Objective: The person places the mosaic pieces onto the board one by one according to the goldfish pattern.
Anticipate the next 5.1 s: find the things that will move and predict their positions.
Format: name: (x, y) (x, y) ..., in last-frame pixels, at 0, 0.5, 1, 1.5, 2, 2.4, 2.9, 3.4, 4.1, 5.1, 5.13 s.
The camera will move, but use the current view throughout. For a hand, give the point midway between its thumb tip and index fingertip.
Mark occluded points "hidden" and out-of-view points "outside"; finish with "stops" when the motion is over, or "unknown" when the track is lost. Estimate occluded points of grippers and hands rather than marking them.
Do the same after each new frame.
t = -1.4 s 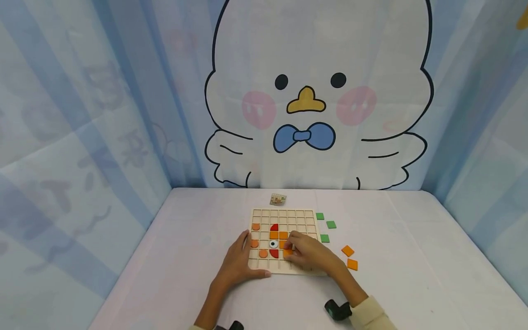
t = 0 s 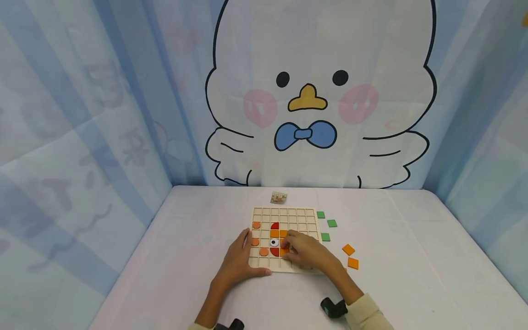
orange square tile: (348, 249) (348, 249) (348, 249) (348, 249) (348, 246) (347, 244) (331, 238) (313, 235) (294, 233) stops
right hand: (284, 252) (292, 246) (320, 237) (345, 242) (346, 247) (345, 247) (329, 239) (313, 236) (294, 234) stops

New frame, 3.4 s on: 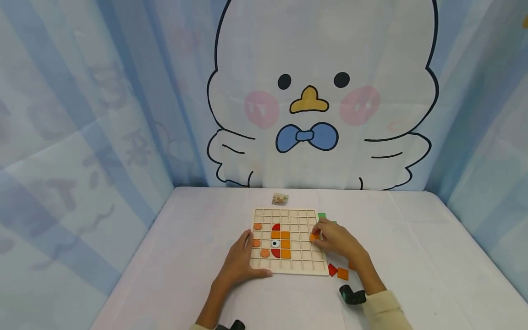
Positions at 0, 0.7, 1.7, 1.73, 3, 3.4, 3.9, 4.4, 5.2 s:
orange square tile: (314, 237) (295, 234) stops
orange square tile: (351, 266) (351, 266) (351, 266) (351, 266) (351, 266) (351, 266) (353, 264) (353, 262) (344, 256)
right hand: (314, 238) (295, 236) (294, 236) (294, 236) (329, 243) (341, 253) (349, 262) (351, 263) (342, 257)

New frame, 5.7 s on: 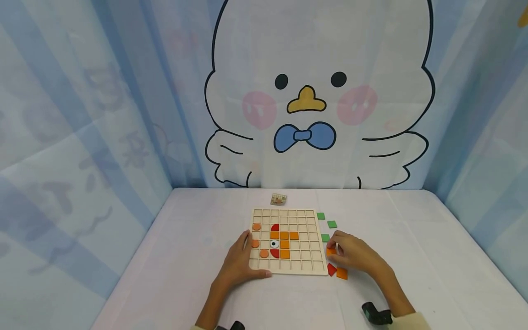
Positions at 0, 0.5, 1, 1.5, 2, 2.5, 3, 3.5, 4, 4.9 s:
orange square tile: (331, 252) (315, 251) (301, 245) (295, 243) stops
orange square tile: (342, 274) (342, 274) (342, 274) (342, 274) (342, 274) (342, 274) (342, 274) (342, 274) (341, 265) (339, 255)
right hand: (329, 252) (313, 251) (299, 246) (293, 244) (292, 244) (297, 242) (319, 247) (336, 263) (339, 265) (337, 255)

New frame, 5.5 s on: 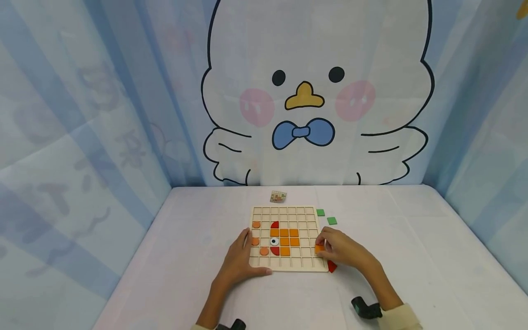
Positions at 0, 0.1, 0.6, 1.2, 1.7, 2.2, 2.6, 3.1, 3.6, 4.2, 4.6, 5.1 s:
orange square tile: (319, 249) (316, 249) (300, 250) (296, 250) stops
right hand: (317, 249) (314, 249) (297, 250) (293, 252) (293, 252) (296, 251) (305, 247) (319, 244) (326, 237) stops

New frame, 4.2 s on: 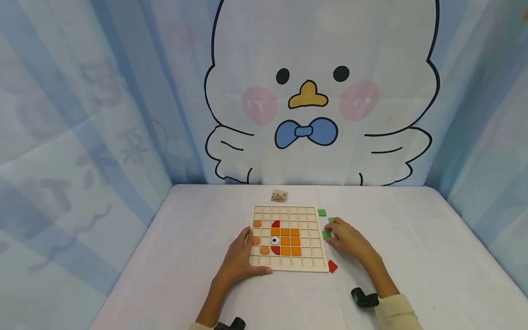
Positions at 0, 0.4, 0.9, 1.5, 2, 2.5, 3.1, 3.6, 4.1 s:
green square tile: (327, 235) (327, 236) (328, 238) (323, 227) (309, 218) (303, 216) stops
right hand: (326, 235) (328, 237) (328, 238) (324, 228) (310, 219) (304, 216) (303, 216) (303, 216) (314, 209)

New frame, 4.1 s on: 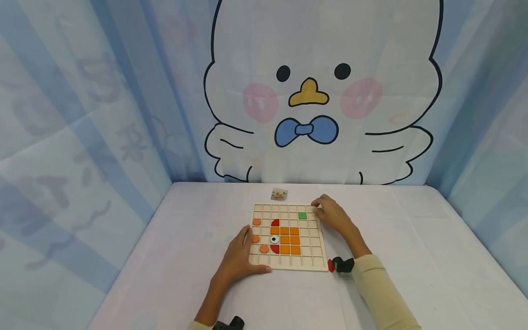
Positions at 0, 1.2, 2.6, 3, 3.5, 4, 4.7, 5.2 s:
green square tile: hidden (322, 213) (306, 221) (303, 223) stops
right hand: (314, 208) (322, 214) (306, 221) (303, 222) (302, 222) (303, 222) (317, 217) (333, 221)

